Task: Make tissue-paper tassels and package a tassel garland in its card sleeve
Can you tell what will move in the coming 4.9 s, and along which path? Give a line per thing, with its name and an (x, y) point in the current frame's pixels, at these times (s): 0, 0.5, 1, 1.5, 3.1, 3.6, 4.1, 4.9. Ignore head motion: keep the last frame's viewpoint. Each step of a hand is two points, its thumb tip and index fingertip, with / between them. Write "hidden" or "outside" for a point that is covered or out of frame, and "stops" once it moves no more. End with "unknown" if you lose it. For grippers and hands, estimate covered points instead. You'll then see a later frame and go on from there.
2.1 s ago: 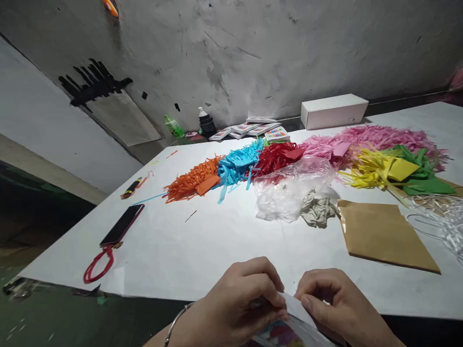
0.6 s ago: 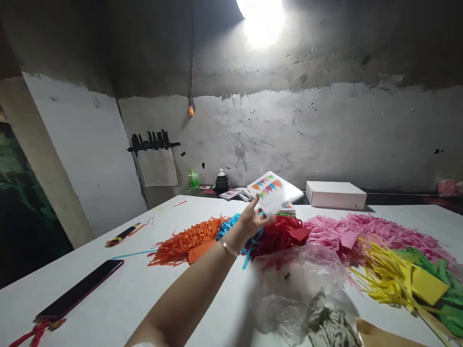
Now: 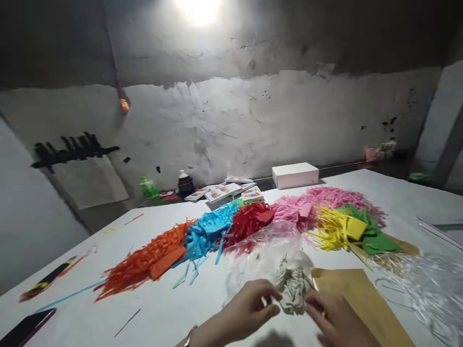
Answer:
stack of green fringed tissue paper: (369, 231) (370, 221) (363, 218) (374, 218) (284, 217) (241, 337) outside outside
long white string: hidden hidden (349, 248) (340, 268) (316, 258) (300, 296) (318, 303) (316, 294)
left hand: (281, 311)/(284, 304) (373, 238)/(370, 232) (365, 218)/(361, 216) (377, 229)/(370, 223) (262, 185)/(270, 187) (236, 285)/(242, 292) (231, 313)/(243, 323) (238, 316)/(246, 311)

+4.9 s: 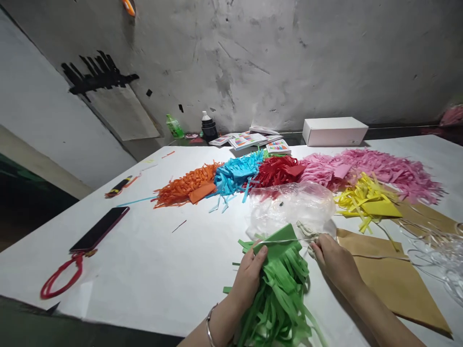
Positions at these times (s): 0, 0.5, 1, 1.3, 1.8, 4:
stack of green fringed tissue paper: (279, 287) (278, 288) (280, 294) (280, 295) (283, 291) (394, 195)
long white string: (322, 240) (371, 254) stops
right hand: (314, 242)/(318, 251) (281, 272)/(274, 274) (290, 265)/(285, 253) (290, 267)/(284, 253) (313, 258)/(303, 262) (396, 270)/(383, 260)

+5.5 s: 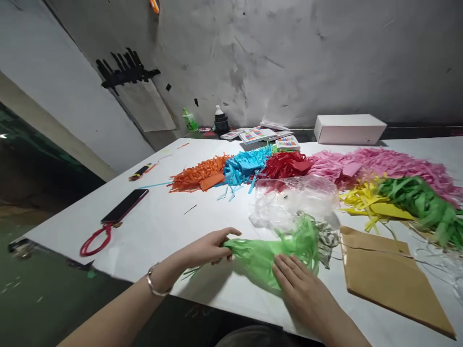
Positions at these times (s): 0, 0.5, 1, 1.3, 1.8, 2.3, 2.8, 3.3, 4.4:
green fringed tissue sheet (twisted tassel): (271, 255) (267, 266) (266, 264) (272, 264) (270, 262) (266, 258) (270, 257) (279, 265) (278, 267)
left hand: (231, 253)/(242, 237) (258, 292)/(266, 289) (257, 279)/(262, 285) (257, 269)/(260, 277) (255, 268)/(258, 273) (258, 247)/(257, 255) (264, 261)/(267, 261) (260, 263)/(260, 269) (270, 274)/(271, 275)
right hand: (285, 282)/(272, 268) (291, 302)/(281, 288) (286, 291)/(276, 278) (295, 273)/(286, 271) (289, 265)/(286, 276) (282, 260)/(275, 257) (280, 262)/(274, 261) (319, 270)/(309, 256) (297, 278)/(284, 272)

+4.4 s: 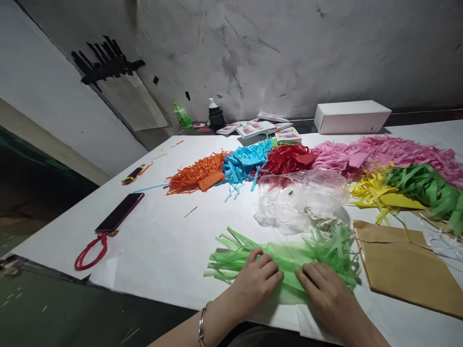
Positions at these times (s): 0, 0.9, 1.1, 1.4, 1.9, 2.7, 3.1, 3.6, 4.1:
green fringed tissue sheet (twisted tassel): (289, 268) (293, 262) (292, 260) (296, 266) (291, 277) (292, 276) (290, 274) (295, 275) (296, 273)
left hand: (282, 276)/(283, 277) (282, 258)/(280, 261) (284, 262)/(283, 255) (289, 273)/(294, 266) (286, 275)/(285, 278) (279, 271)/(283, 276) (284, 276)/(284, 280) (281, 273)/(281, 279) (292, 277)/(287, 285)
right hand: (312, 280)/(297, 273) (312, 271)/(302, 265) (305, 273)/(294, 275) (305, 273)/(298, 276) (307, 285)/(296, 284) (309, 283)/(298, 284) (295, 277)/(294, 288) (316, 276)/(308, 281) (307, 279)/(299, 287)

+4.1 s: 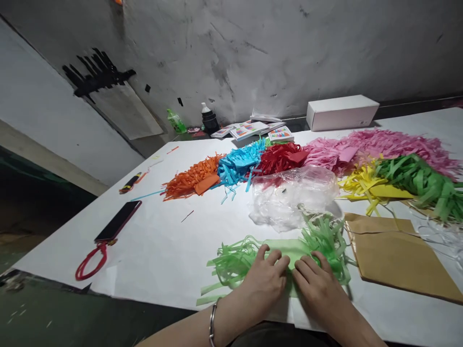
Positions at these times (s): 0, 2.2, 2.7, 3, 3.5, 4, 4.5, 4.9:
green fringed tissue sheet (twisted tassel): (290, 268) hidden hidden hidden (293, 233) (293, 239) stops
left hand: (286, 273)/(282, 280) (286, 205)/(287, 206) (273, 190)/(277, 193) (285, 213)/(285, 222) (285, 234)/(287, 241) (285, 243)/(289, 246) stops

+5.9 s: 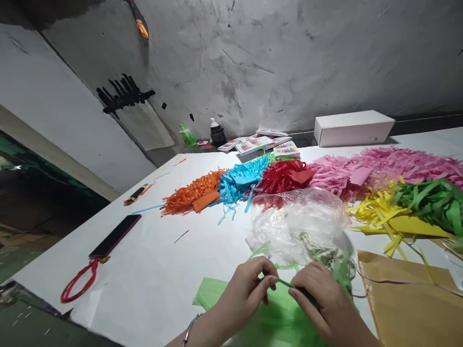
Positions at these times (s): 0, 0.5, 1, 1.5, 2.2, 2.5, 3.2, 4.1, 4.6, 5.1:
green fringed tissue sheet (twisted tassel): (286, 283) (227, 242) (181, 222) stops
green fringed tissue sheet: (279, 320) (266, 304) (268, 314) (295, 328) (279, 317) (286, 319) (285, 317) (286, 304) (287, 314) (285, 309)
left hand: (278, 274)/(275, 284) (187, 243)/(186, 241) outside outside/(285, 341) outside (277, 330)/(281, 337) (273, 321)/(282, 328) (273, 279)/(272, 284) (273, 315)/(276, 325) (267, 299)/(267, 312)
right hand: (296, 287)/(292, 290) (298, 345)/(285, 329) outside (350, 314)/(348, 292) outside/(296, 338) outside/(303, 334) (302, 345)/(293, 333) (300, 327)/(289, 319) (308, 337)/(293, 334) (306, 296)/(305, 307)

